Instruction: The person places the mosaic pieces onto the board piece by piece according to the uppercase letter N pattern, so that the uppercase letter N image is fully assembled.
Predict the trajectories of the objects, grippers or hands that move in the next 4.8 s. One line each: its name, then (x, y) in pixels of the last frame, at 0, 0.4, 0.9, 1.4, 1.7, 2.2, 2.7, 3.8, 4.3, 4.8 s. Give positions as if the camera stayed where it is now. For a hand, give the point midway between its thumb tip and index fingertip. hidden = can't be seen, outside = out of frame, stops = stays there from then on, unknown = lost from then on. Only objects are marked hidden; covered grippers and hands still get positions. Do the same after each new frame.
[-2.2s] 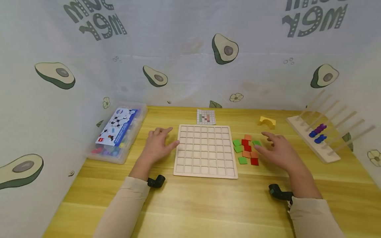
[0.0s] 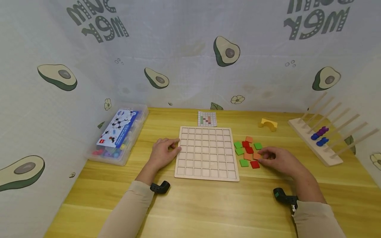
orange square tile: (257, 156) (250, 151) (230, 145) (216, 143) (212, 144) stops
right hand: (266, 157) (259, 153) (239, 148) (225, 144) (221, 145) (221, 146) (221, 145) (250, 137) (259, 139) (259, 141)

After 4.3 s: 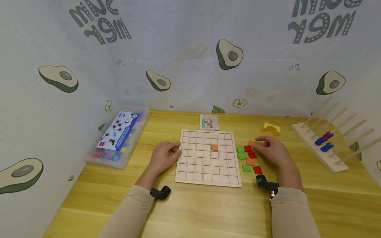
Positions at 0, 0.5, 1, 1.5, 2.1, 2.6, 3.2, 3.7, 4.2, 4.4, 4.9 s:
orange square tile: (251, 143) (252, 144) (252, 143) (253, 142) (243, 139) (227, 143) (216, 152) (215, 154) stops
right hand: (262, 143) (262, 145) (262, 145) (263, 143) (252, 141) (236, 146) (226, 154) stops

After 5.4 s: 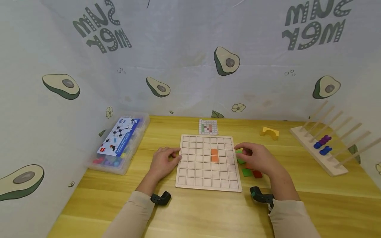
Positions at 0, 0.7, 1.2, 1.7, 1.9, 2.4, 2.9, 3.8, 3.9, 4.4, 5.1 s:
orange square tile: (250, 166) (250, 166) (250, 165) (250, 165) (250, 165) (249, 165) (249, 166) (238, 161) (236, 162) (222, 166) (215, 166)
right hand: (243, 154) (260, 164) (261, 167) (259, 167) (259, 168) (258, 168) (259, 168) (247, 165) (244, 166) (230, 170) (223, 169)

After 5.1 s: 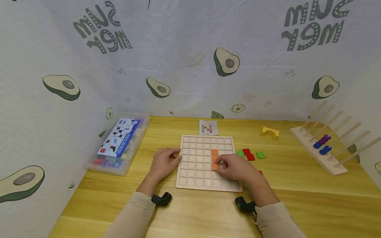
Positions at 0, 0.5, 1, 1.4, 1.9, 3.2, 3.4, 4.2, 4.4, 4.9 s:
red square tile: (251, 157) (251, 157) (251, 157) (251, 157) (251, 157) (251, 158) (251, 158) (247, 156) (242, 156) (230, 160)
right hand: (223, 169) (225, 168) (226, 167) (244, 160) (258, 157) (259, 158) (260, 159) (256, 159) (252, 159) (239, 164)

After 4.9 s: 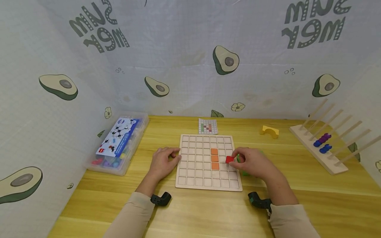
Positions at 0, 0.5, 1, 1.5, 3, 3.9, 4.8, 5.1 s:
red square tile: (229, 159) (218, 170) (216, 173) stops
red square tile: (246, 150) (246, 150) (246, 150) (246, 150) (246, 150) (246, 151) (243, 152) (236, 155)
right hand: (238, 164) (228, 173) (224, 176) (225, 176) (254, 150) (255, 152) (252, 154) (245, 158)

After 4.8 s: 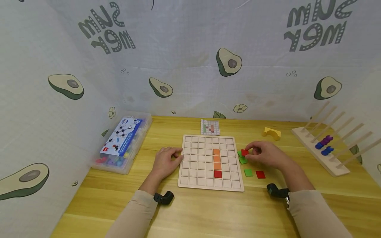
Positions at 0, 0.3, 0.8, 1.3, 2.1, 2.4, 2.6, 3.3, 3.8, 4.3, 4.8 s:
red square tile: (245, 152) (238, 156) (223, 162) (212, 166) stops
right hand: (254, 155) (247, 159) (231, 167) (220, 170) (216, 168) (219, 166) (226, 165) (257, 172) (265, 175) (267, 175) (268, 176)

